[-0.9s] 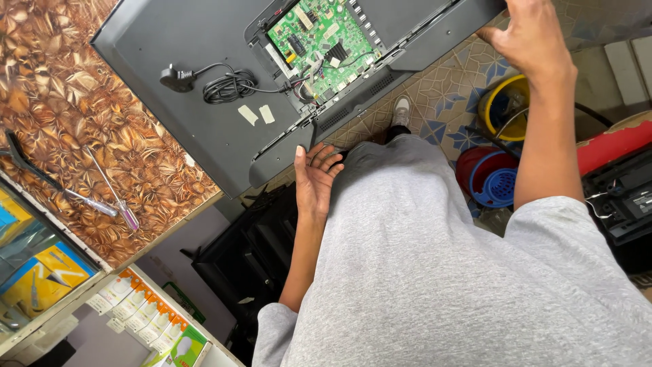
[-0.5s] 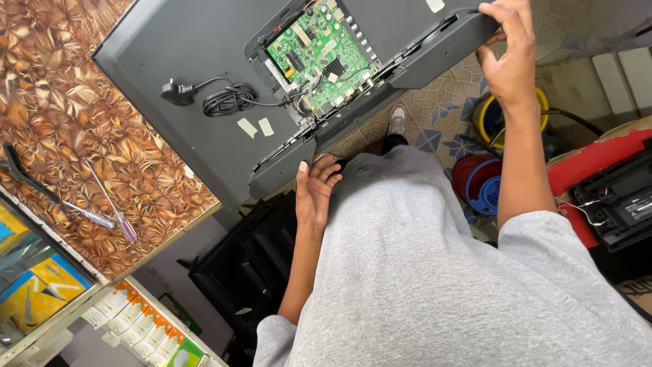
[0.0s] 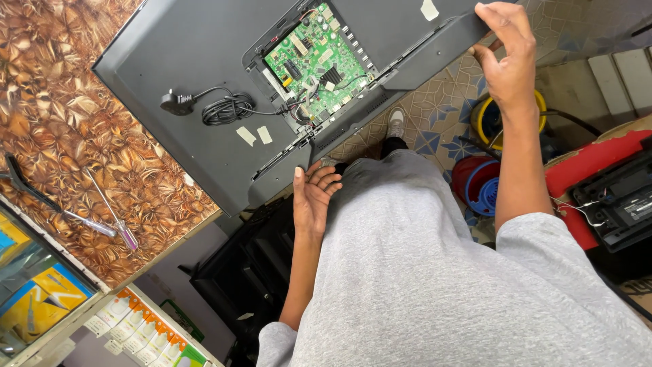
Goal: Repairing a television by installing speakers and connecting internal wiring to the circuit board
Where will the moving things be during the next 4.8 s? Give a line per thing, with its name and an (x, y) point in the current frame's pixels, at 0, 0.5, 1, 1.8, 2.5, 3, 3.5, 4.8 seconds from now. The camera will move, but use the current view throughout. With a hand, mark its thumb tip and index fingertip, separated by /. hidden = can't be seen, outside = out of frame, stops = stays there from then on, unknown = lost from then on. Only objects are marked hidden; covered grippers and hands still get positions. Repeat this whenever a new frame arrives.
long dark grey TV speaker cover panel: (360, 114) (363, 110) (366, 113) (358, 114) (362, 107) (366, 97) (368, 95) (367, 111)
left hand: (298, 169)/(322, 163) (299, 167)/(322, 159) (308, 172)/(329, 169) (297, 170)/(321, 164) (381, 156)/(380, 147) (418, 92)/(411, 44) (412, 83)/(411, 45) (426, 86)/(413, 52)
right hand: (476, 44)/(475, 9) (474, 41)/(484, 9) (489, 42)/(485, 15) (478, 35)/(472, 6) (481, 34)/(477, 12) (470, 29)/(479, 13) (480, 30)/(482, 17) (469, 41)/(487, 21)

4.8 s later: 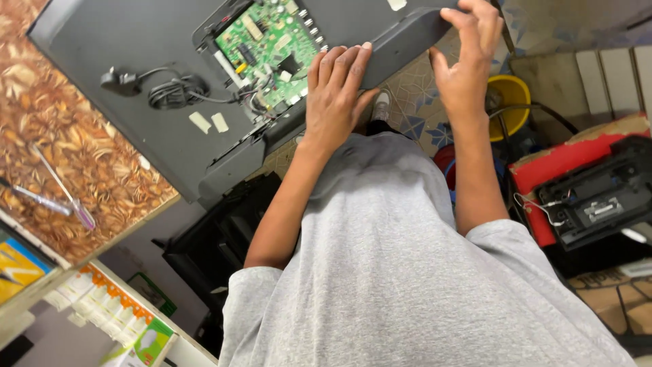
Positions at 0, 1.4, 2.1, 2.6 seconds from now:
long dark grey TV speaker cover panel: (318, 106) (300, 115) (304, 118) (306, 117)
left hand: (382, 83)/(366, 46) (242, 170)/(211, 149) (246, 176)/(217, 156) (263, 172)/(228, 138)
right hand: (430, 37)/(445, 19) (409, 62)/(376, 28) (413, 68)/(385, 35) (417, 65)/(388, 37)

